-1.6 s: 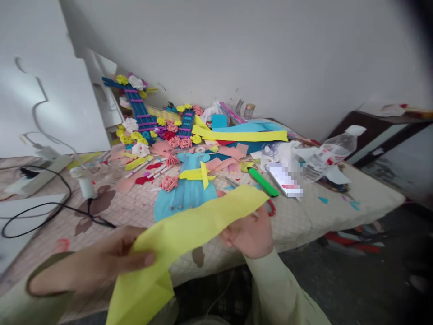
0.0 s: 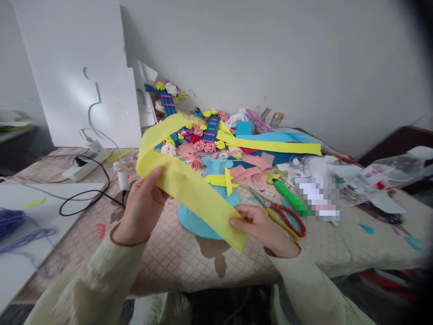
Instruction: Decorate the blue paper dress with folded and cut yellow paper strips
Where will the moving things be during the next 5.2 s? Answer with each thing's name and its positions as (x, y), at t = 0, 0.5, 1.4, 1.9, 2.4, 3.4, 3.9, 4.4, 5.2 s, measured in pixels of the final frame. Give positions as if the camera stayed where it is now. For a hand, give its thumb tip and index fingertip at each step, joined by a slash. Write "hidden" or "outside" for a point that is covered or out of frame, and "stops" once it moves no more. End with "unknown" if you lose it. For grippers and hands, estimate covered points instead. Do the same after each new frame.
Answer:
red and yellow handled scissors: (279, 215) (279, 215) (279, 215) (279, 215) (279, 215) (279, 215) (274, 214) (283, 224) (278, 231)
long yellow paper strip: (173, 176) (190, 202) (231, 180) (234, 152) (218, 180) (217, 185) (212, 186) (205, 190) (207, 192)
left hand: (162, 169)/(166, 166) (168, 211)/(173, 193) (222, 211)/(222, 211) (192, 175)/(194, 174) (188, 190)/(193, 186) (191, 188)/(200, 186) (177, 189)/(180, 180) (173, 195)/(177, 186) (168, 197)/(176, 186)
right hand: (230, 221)/(227, 220) (234, 210)/(233, 210) (277, 128)/(262, 121) (298, 127)/(295, 123) (235, 183)/(227, 192) (207, 197)/(203, 205) (275, 222)/(281, 212) (285, 229)/(286, 221) (284, 239)/(279, 224)

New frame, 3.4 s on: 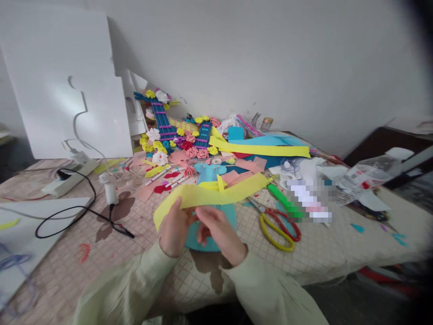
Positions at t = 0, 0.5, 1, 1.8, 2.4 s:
red and yellow handled scissors: (272, 221) (268, 220) (278, 231) (274, 238) (270, 255)
long yellow paper strip: (210, 195) (205, 196) (198, 200) (199, 203) (200, 205)
left hand: (183, 200)/(192, 197) (168, 201)/(171, 192) (164, 209)/(167, 199) (158, 211)/(167, 198) (161, 212)/(170, 199)
right hand: (200, 209)/(195, 218) (271, 228)/(276, 217) (281, 236)/(281, 227) (281, 246)/(275, 231) (280, 267)/(260, 253)

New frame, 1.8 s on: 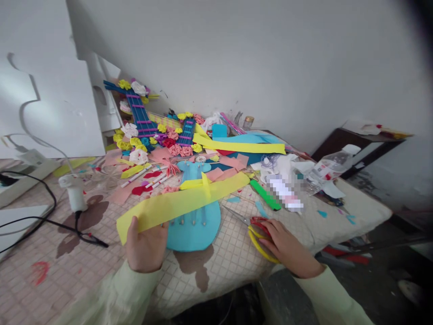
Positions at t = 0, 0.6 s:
red and yellow handled scissors: (256, 231) (252, 249)
right hand: (262, 237)/(256, 224) (261, 259)/(243, 247)

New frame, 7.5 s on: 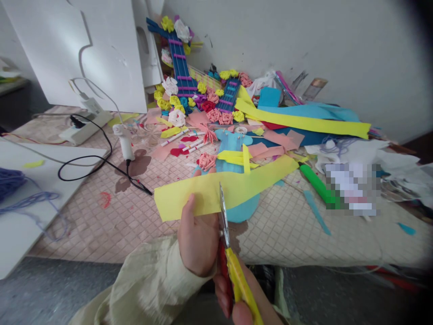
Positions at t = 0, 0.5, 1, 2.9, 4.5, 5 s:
left hand: (193, 192)/(194, 171) (192, 192)/(194, 171) (193, 193)/(193, 173) (192, 197)/(195, 175) (193, 199)/(199, 178) (195, 200)/(202, 179)

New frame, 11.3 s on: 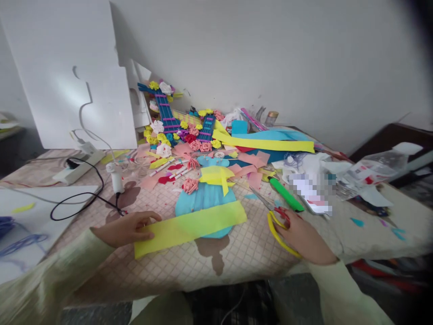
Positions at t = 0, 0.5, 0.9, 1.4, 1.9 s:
long yellow paper strip: (189, 227) (170, 240) (173, 243) (199, 209) (229, 211)
right hand: (275, 222)/(279, 216) (255, 214)/(258, 215) (242, 207)/(244, 211) (249, 177)/(252, 176) (267, 165)/(245, 146)

